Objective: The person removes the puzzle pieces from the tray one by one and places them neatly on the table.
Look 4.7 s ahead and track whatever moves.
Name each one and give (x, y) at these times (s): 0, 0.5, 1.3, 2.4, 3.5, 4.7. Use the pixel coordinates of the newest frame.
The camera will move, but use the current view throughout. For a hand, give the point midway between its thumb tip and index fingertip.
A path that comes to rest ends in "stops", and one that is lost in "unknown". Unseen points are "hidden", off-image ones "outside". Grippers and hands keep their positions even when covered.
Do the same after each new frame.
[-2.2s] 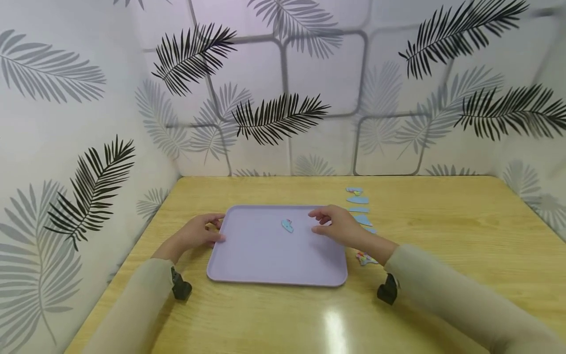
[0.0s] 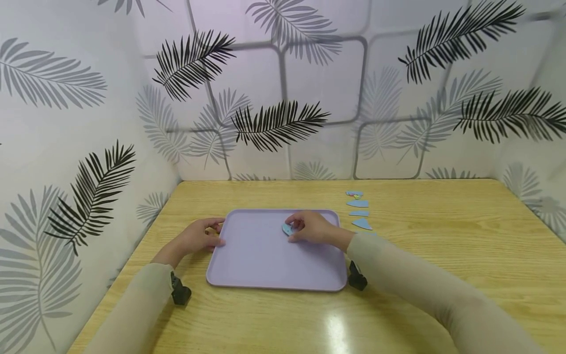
light blue puzzle piece: (288, 229) (291, 232) (317, 243) (361, 271) (369, 283) (368, 283)
right hand: (288, 227) (292, 230) (315, 239) (357, 264) (364, 276) (363, 277)

